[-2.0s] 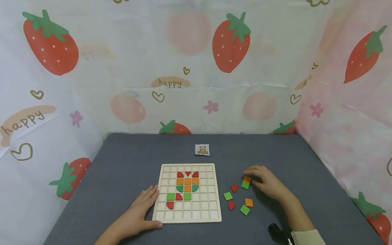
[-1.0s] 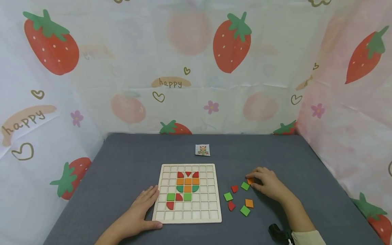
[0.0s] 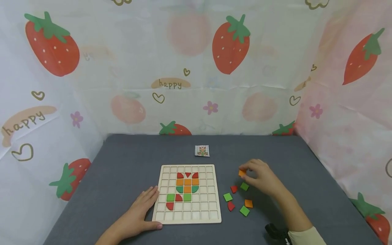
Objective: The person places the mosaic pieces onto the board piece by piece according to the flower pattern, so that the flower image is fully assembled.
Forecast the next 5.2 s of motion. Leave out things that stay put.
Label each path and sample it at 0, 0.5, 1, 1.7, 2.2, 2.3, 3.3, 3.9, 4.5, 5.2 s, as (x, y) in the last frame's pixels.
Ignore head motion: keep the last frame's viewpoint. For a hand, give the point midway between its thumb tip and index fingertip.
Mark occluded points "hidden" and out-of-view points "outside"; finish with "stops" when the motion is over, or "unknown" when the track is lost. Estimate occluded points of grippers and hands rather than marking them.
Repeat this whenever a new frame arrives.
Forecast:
orange square mosaic piece: (242, 174) (222, 171) (202, 175) (184, 191) (179, 199) (178, 200) (178, 207) stops
right hand: (234, 170) (216, 169) (198, 173) (181, 187) (175, 195) (175, 196) (176, 202) (175, 202) (175, 202) (176, 198)

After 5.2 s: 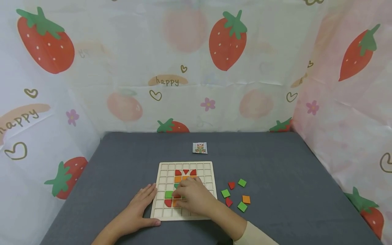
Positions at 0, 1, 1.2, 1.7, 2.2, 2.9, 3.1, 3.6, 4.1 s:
right hand: (174, 195) (213, 168) (220, 166) (232, 164) (236, 168) (236, 176) stops

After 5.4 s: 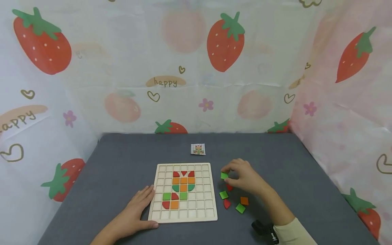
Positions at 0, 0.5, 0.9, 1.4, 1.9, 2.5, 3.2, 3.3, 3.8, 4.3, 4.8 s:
green square mosaic piece: (224, 176) (208, 178) (194, 184) (186, 195) (184, 202) stops
right hand: (219, 173) (204, 175) (191, 180) (184, 189) (181, 197) (180, 200) (180, 201) (180, 200) (180, 201) (180, 198) (199, 176)

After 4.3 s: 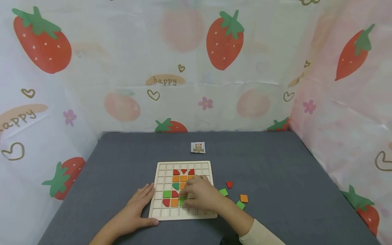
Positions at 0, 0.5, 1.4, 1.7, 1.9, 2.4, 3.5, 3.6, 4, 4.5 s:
right hand: (180, 195) (199, 174) (223, 180) (222, 188) (221, 191) (221, 196) stops

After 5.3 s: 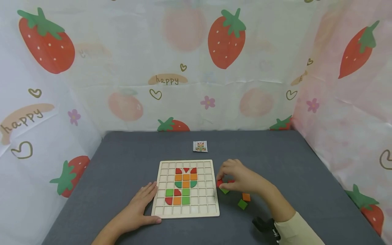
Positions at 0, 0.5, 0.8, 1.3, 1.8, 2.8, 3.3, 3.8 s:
red quarter-circle mosaic piece: (219, 183) (201, 179) (197, 181) (194, 189) (194, 192) stops
right hand: (215, 181) (199, 177) (194, 179) (192, 186) (191, 189) stops

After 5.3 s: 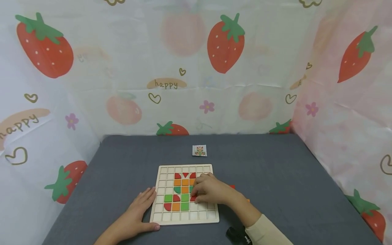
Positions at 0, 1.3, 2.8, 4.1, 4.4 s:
green square mosaic piece: hidden (224, 195) (225, 195) (215, 189) (207, 188)
right hand: (191, 195) (218, 182) (219, 191) (210, 186) (204, 186)

